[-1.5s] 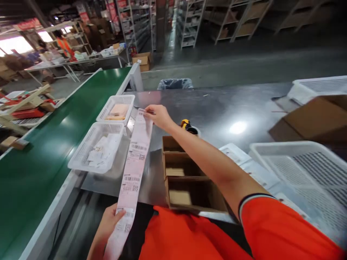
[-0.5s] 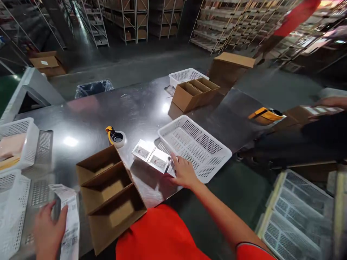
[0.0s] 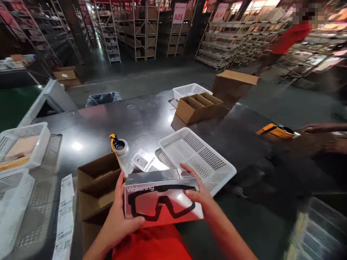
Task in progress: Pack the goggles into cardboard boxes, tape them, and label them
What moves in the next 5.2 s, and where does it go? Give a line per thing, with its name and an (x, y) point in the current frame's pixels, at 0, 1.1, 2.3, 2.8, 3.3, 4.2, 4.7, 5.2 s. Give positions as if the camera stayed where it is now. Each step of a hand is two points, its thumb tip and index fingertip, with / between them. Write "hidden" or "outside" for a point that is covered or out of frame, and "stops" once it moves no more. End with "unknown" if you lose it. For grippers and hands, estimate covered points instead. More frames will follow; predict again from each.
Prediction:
clear package of goggles: (163, 200) (106, 219) (115, 216) (118, 215) stops
clear package of goggles: (155, 168) (155, 168) (155, 168) (155, 168) (174, 185) (90, 198) (80, 180) (83, 193)
small cardboard box: (98, 227) (98, 227) (109, 220) (113, 218) (116, 218) stops
small cardboard box: (99, 196) (99, 196) (99, 196) (99, 196) (99, 196) (99, 196) (99, 196) (107, 196)
right hand: (187, 186)/(181, 162) (118, 237)/(96, 216) (121, 219)/(112, 220) (139, 190)/(142, 172) (184, 182)/(181, 159) (104, 208)/(98, 182) (95, 194)/(83, 165) (101, 202)/(80, 181)

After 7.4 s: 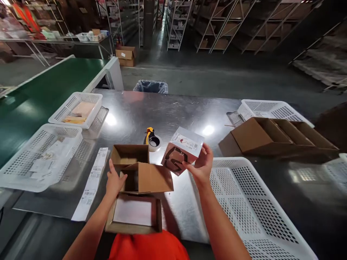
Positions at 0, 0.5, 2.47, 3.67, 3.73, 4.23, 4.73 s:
clear package of goggles: (148, 179) (158, 178) (129, 179) stops
clear package of goggles: (182, 151) (190, 150) (118, 140) (129, 152) (129, 151) (130, 154) hidden
small cardboard box: (145, 178) (156, 177) (129, 179) stops
left hand: (124, 172)/(109, 160) (134, 178)/(133, 179) (113, 156)/(117, 156) (111, 156)/(118, 157) (111, 156)/(118, 157) (112, 156)/(118, 157) (110, 156)/(114, 158)
right hand: (183, 160)/(203, 142) (184, 165)/(206, 154) (122, 153)/(117, 131) (128, 160)/(122, 153) (128, 161)/(123, 154) (134, 158)/(125, 157) unknown

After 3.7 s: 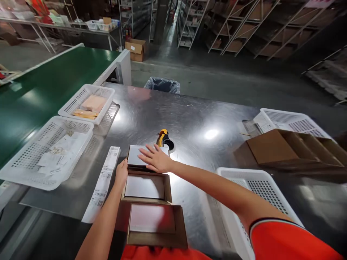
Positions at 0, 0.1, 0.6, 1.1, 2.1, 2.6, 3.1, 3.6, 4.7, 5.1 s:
small cardboard box: (147, 187) (147, 187) (147, 187) (147, 187) (139, 186) (138, 186) (137, 186) (140, 186) stops
left hand: (127, 159)/(132, 159) (127, 159)/(132, 159) (128, 159)/(132, 159) (126, 159)/(128, 160) (158, 190)/(154, 188) (157, 190)/(154, 187) (157, 194)/(154, 189) (156, 195)/(154, 190) (155, 192)/(154, 187) (156, 193)/(154, 187)

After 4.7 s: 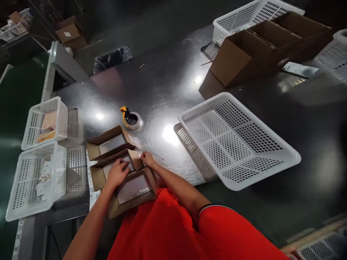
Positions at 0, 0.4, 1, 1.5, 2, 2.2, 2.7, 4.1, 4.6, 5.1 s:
clear package of goggles: (133, 188) (133, 188) (133, 188) (134, 193) (137, 193) (138, 197) hidden hidden hidden hidden
small cardboard box: (133, 192) (133, 192) (133, 192) (136, 194) (138, 195) (138, 195) (137, 193) (144, 193) (133, 189) (130, 188)
yellow tape dispenser: (130, 118) (130, 118) (130, 118) (130, 118) (130, 118) (130, 118) (130, 118) hidden (147, 196) (145, 194)
left hand: (128, 167)/(129, 163) (129, 168)/(129, 163) (103, 169)/(106, 165) (113, 199)/(116, 189) (125, 195)/(116, 185) (120, 198)/(119, 192) (129, 196)/(124, 190) (136, 208)/(135, 191) (116, 198)/(123, 190) (116, 196)/(117, 202)
right hand: (138, 153)/(139, 154) (138, 153)/(139, 155) (138, 162)/(139, 155) (151, 183)/(146, 170) (146, 189)/(145, 172) (147, 189)/(148, 182) (145, 187)/(146, 180) unknown

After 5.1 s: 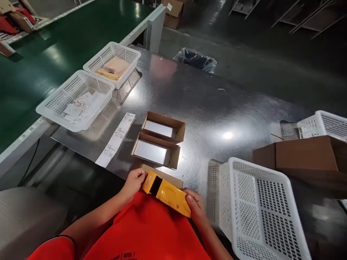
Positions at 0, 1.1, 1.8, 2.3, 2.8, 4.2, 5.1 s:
small cardboard box: (160, 178) (160, 181) (156, 176) (152, 182) (177, 206) (204, 165) (204, 165)
small cardboard box: (156, 152) (156, 152) (156, 152) (156, 152) (156, 152) hidden (146, 176)
yellow tape dispenser: (167, 194) (157, 189) (187, 201) (207, 205) (239, 207) hidden (183, 177)
left hand: (149, 175)/(145, 180) (137, 180)/(137, 170) (142, 191)/(150, 166) (149, 191)/(164, 170) (191, 231)/(205, 197) unknown
right hand: (186, 195)/(183, 203) (177, 189)/(181, 201) (188, 195)/(193, 206) (200, 194)/(197, 196) (228, 195)/(222, 199) unknown

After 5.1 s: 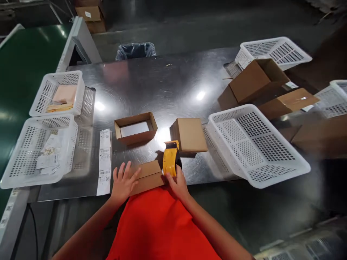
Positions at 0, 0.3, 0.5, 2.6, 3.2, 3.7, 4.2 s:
small cardboard box: (145, 178) (145, 178) (144, 183) (141, 175) (147, 166) (146, 175) (149, 174)
yellow tape dispenser: (171, 159) (170, 160) (152, 172) (153, 179) (155, 174) (206, 172) (191, 170)
left hand: (134, 178)/(138, 167) (140, 195)/(138, 172) (140, 192)/(138, 171) (123, 182)/(124, 173) (136, 184)/(134, 162) (128, 183)/(133, 161) (136, 185)/(141, 158)
right hand: (168, 172)/(170, 166) (184, 165)/(177, 170) (169, 166)/(166, 175) (160, 171)/(169, 180) (161, 169)/(169, 177) (214, 171)/(220, 175) (190, 165)/(192, 166)

